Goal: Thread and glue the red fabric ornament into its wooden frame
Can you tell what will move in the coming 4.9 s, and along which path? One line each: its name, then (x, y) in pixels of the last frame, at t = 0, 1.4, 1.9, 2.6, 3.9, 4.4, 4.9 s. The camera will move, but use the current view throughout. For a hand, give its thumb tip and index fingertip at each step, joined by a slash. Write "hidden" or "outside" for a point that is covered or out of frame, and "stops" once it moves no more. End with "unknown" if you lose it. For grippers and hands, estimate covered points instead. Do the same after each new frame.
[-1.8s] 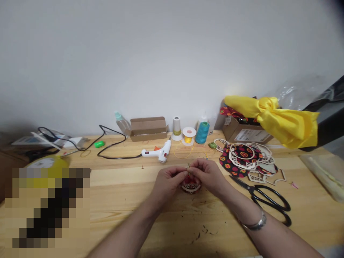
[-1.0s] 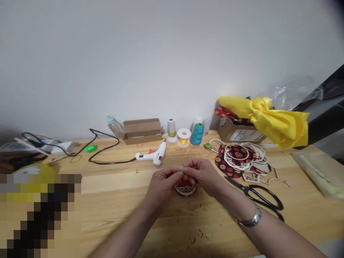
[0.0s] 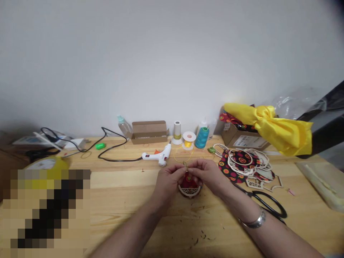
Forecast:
thin olive-green cord: (187, 168) (186, 171) (185, 171) (188, 171) (191, 173) stops
left hand: (188, 168)/(188, 170) (188, 171)/(188, 172) (187, 171)/(187, 172) (188, 172)/(189, 172) (194, 176)/(197, 182) (193, 176)/(195, 179) (194, 176)/(195, 179)
right hand: (187, 169)/(188, 171) (190, 172)/(191, 176) (189, 179)/(186, 180) (193, 174)/(190, 177) (191, 167)/(192, 177) (192, 175)/(192, 175) (194, 174)/(195, 178)

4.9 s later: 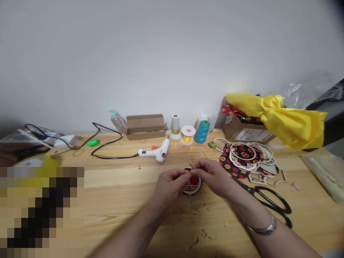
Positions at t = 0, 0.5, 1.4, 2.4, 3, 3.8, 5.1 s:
left hand: (193, 173)/(194, 176) (187, 169)/(187, 169) (190, 179)/(197, 180) (189, 172)/(189, 165) (190, 176)/(197, 167) (189, 175)/(194, 174) (187, 171)/(188, 171)

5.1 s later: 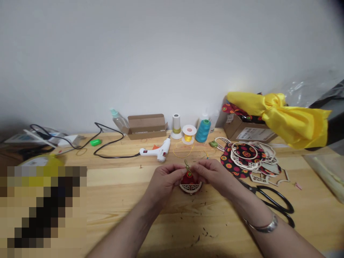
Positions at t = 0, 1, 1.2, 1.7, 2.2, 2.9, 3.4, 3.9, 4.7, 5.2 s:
left hand: (187, 170)/(189, 170) (186, 168)/(187, 169) (188, 169)/(188, 168) (193, 174)/(195, 176) (195, 176)/(197, 177) (193, 172)/(195, 176) (194, 173)/(195, 175) (194, 172)/(194, 175) (191, 178)/(198, 180) (192, 178)/(191, 165)
right hand: (191, 165)/(193, 177) (188, 184)/(186, 183) (189, 185)/(187, 186) (190, 170)/(191, 171) (190, 168)/(193, 172) (191, 171)/(193, 173) (192, 169)/(193, 173) (194, 168)/(196, 174) (192, 165)/(198, 170) (192, 168)/(195, 172)

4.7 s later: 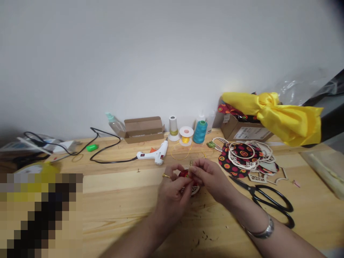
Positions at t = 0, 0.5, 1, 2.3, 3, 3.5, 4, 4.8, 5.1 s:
left hand: (188, 181)/(195, 182) (190, 181)/(189, 167) (191, 178)/(193, 178) (187, 175)/(188, 176) (187, 175)/(188, 176) (187, 173)/(188, 175) (185, 171)/(186, 172) (186, 173)/(187, 175) (188, 174)/(189, 178)
right hand: (189, 168)/(195, 173) (189, 170)/(192, 175) (189, 172)/(193, 177) (192, 175)/(187, 177) (194, 163)/(202, 171) (194, 167)/(194, 173) (186, 186)/(184, 187) (191, 169)/(192, 178) (187, 171)/(187, 173)

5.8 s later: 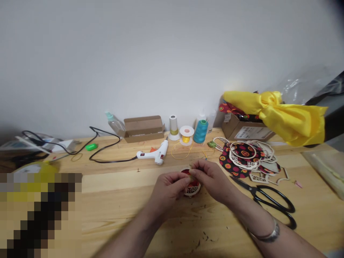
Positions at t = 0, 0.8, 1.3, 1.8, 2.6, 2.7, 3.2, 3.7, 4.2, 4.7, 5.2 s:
thin olive-green cord: (190, 173) (190, 170) (188, 173) (190, 174) (189, 173) (189, 173) (197, 165) (189, 171) (189, 172) (190, 168) (191, 170)
left hand: (192, 179)/(194, 183) (189, 176)/(191, 178) (192, 176)/(194, 180) (192, 178)/(193, 182) (194, 178)/(197, 178) (193, 178)/(196, 179) (194, 181)/(194, 184) (191, 175)/(192, 177) (194, 176)/(194, 181) (189, 173)/(190, 174) (190, 184)/(196, 184)
right hand: (191, 172)/(194, 177) (194, 172)/(195, 178) (188, 174)/(188, 175) (192, 172)/(195, 178) (190, 174)/(193, 177) (189, 174)/(193, 178) (199, 155)/(199, 165) (190, 169)/(192, 183) (191, 173)/(191, 178) (194, 167)/(197, 175) (191, 166)/(195, 174)

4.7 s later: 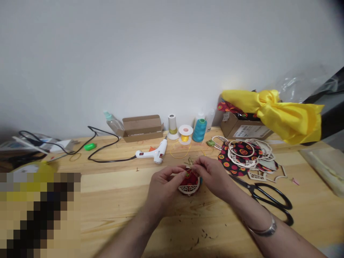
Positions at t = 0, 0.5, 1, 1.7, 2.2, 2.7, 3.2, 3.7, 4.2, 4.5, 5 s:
left hand: (188, 172)/(189, 173) (189, 183)/(195, 182) (192, 181)/(191, 165) (189, 175)/(191, 177) (188, 175)/(190, 177) (185, 171)/(187, 174) (185, 170)/(186, 171) (185, 171)/(187, 171) (188, 173)/(189, 178) (187, 171)/(188, 173) (185, 169)/(186, 168)
right hand: (193, 166)/(196, 173) (190, 165)/(194, 172) (190, 169)/(189, 174) (187, 171)/(190, 174) (186, 171)/(190, 175) (187, 172)/(189, 177) (190, 173)/(188, 178) (187, 184)/(184, 184) (186, 168)/(185, 176) (190, 165)/(193, 173) (192, 172)/(191, 176)

